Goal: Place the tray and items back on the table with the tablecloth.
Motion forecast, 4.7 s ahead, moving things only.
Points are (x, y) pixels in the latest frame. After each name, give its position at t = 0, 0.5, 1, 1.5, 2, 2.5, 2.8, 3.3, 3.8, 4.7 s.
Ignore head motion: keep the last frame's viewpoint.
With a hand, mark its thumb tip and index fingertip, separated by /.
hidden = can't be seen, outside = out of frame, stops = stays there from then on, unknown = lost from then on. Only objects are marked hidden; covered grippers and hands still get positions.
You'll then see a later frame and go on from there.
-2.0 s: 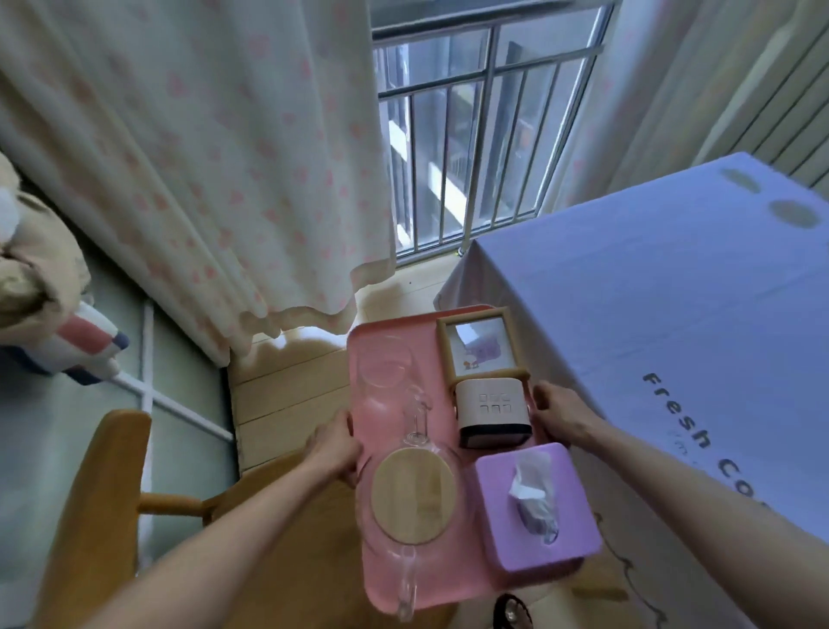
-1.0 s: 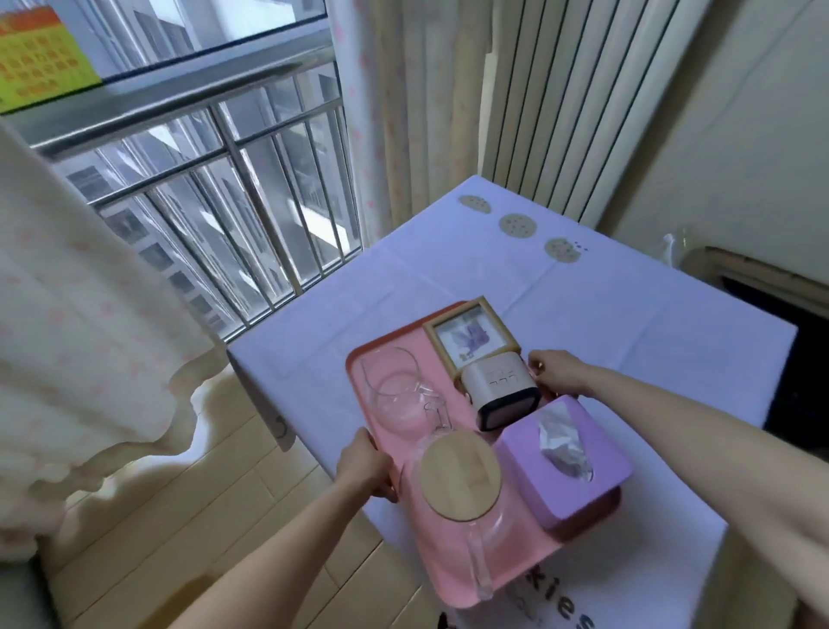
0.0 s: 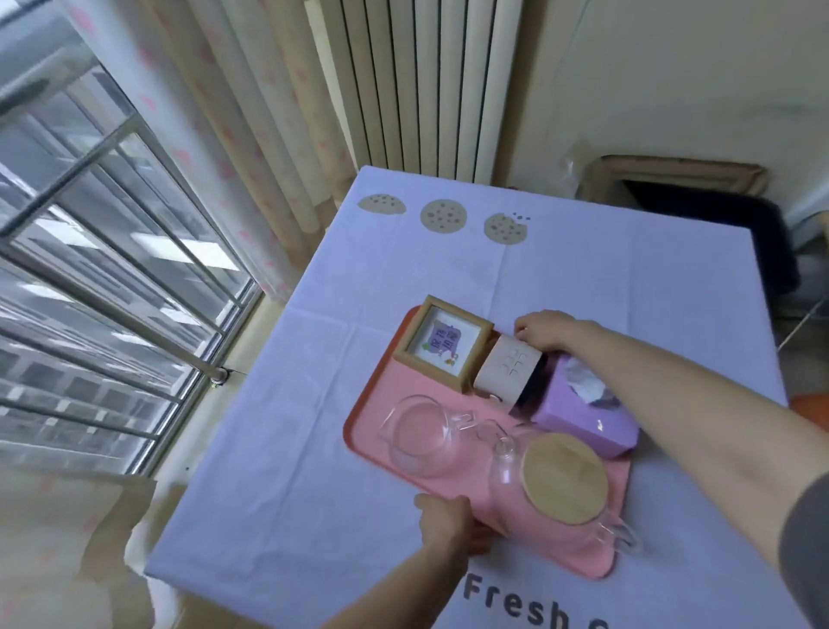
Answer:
wooden picture frame: (443, 341) (443, 343) (443, 343) (442, 344) (433, 351) (435, 352) (437, 352) (437, 358) (430, 346) (427, 307)
purple tissue box: (589, 406) (590, 399) (590, 399) (595, 398) (591, 387) (584, 382) stops
small glass pitcher: (420, 434) (418, 435) (418, 435) (422, 438) (425, 450) stops
left hand: (458, 517)/(452, 512) (381, 487)/(376, 481) (352, 401)/(345, 388) (362, 377)/(363, 382) (362, 392)/(359, 392) (397, 356)/(377, 347) (400, 355)/(383, 347) (400, 347)/(392, 344) (425, 311)/(422, 302) (396, 290)/(401, 296)
right hand: (523, 337)/(519, 344) (622, 344)/(618, 341) (625, 478)/(627, 471) (627, 483)/(633, 487) (632, 462)/(632, 463) (602, 364)/(586, 356) (518, 328)/(502, 328) (455, 320)/(442, 299) (452, 328)/(440, 311) (458, 282)/(443, 265)

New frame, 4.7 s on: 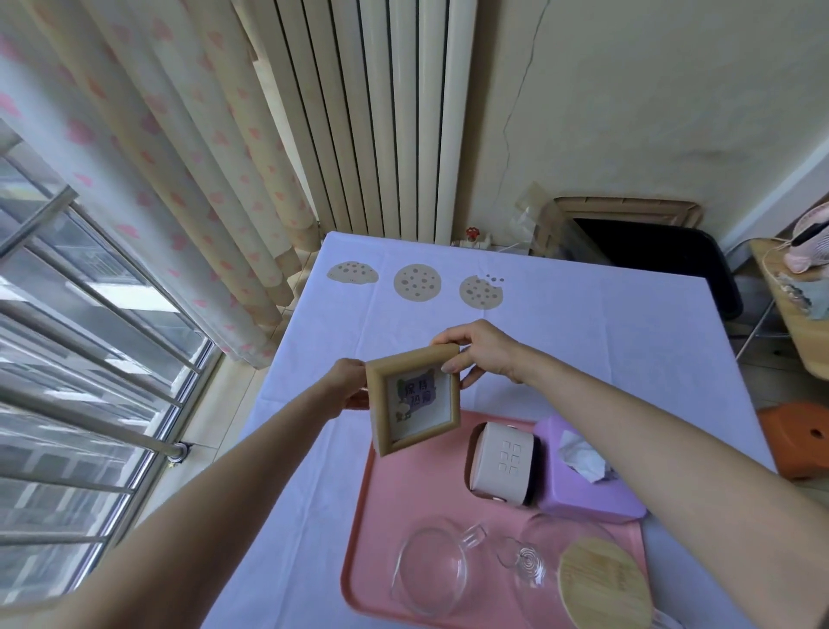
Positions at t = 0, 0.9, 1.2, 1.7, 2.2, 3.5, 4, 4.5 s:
wooden picture frame: (414, 396) (402, 353) (401, 349) stops
small white and black speaker: (504, 464) (504, 464) (504, 464) (505, 465) (482, 449) (477, 348) stops
purple tissue box: (587, 471) (587, 471) (587, 471) (587, 471) (587, 471) (587, 471) (602, 465) (624, 386)
left hand: (379, 379)/(385, 384) (370, 317)/(382, 334) (362, 312)/(368, 332) (425, 396)/(427, 384) (459, 481)/(457, 426) (493, 422)/(491, 406) (558, 513)/(561, 409) (589, 418)/(589, 336)
right hand: (447, 370)/(430, 354) (425, 337)/(410, 321) (434, 340)/(437, 302) (541, 482)/(469, 425) (508, 468)/(472, 416) (522, 369)/(533, 327) (599, 463)/(612, 418) (631, 375)/(635, 345)

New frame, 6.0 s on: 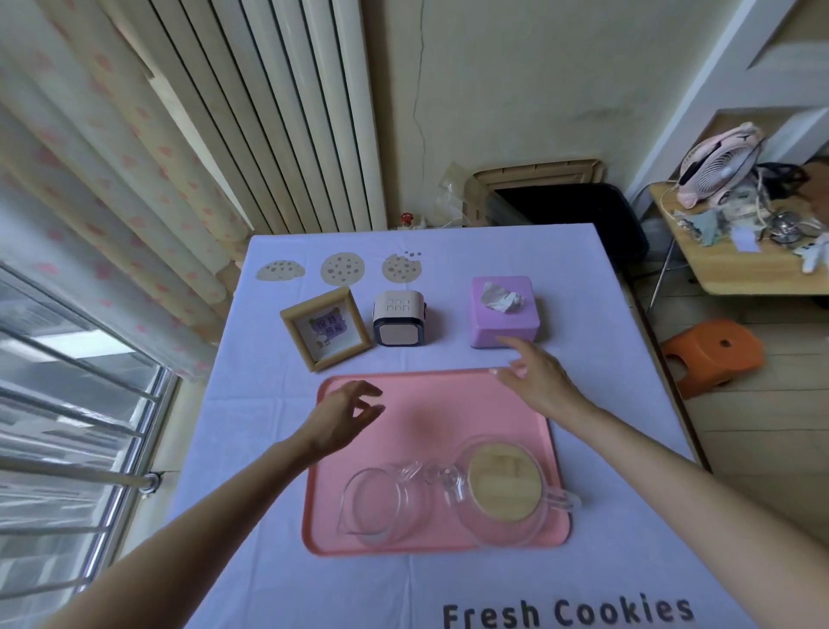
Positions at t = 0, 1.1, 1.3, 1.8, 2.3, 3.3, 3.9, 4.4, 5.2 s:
pink plastic tray: (437, 458) (437, 458) (437, 458) (437, 458) (437, 458) (437, 458) (435, 460) (440, 474) (441, 475)
glass teapot with bamboo lid: (499, 490) (482, 432) (477, 428) (477, 426) (469, 427) (466, 430) (466, 444) stops
small glass pitcher: (378, 503) (379, 436) (382, 436) (385, 439) (385, 437) (376, 439) (381, 452) stops
left hand: (385, 406)/(378, 393) (385, 460)/(375, 384) (381, 458)/(381, 385) (375, 460)/(394, 394) (392, 458)/(384, 381) (398, 472)/(358, 417) (302, 486)/(292, 478) (300, 499)/(305, 510) (307, 494)/(304, 491)
right hand: (491, 374)/(498, 340) (474, 459)/(480, 373) (473, 453)/(478, 366) (476, 449)/(482, 364) (463, 460)/(481, 367) (505, 473)/(494, 441) (561, 485)/(569, 487) (572, 497)/(577, 503) (576, 515)/(576, 518)

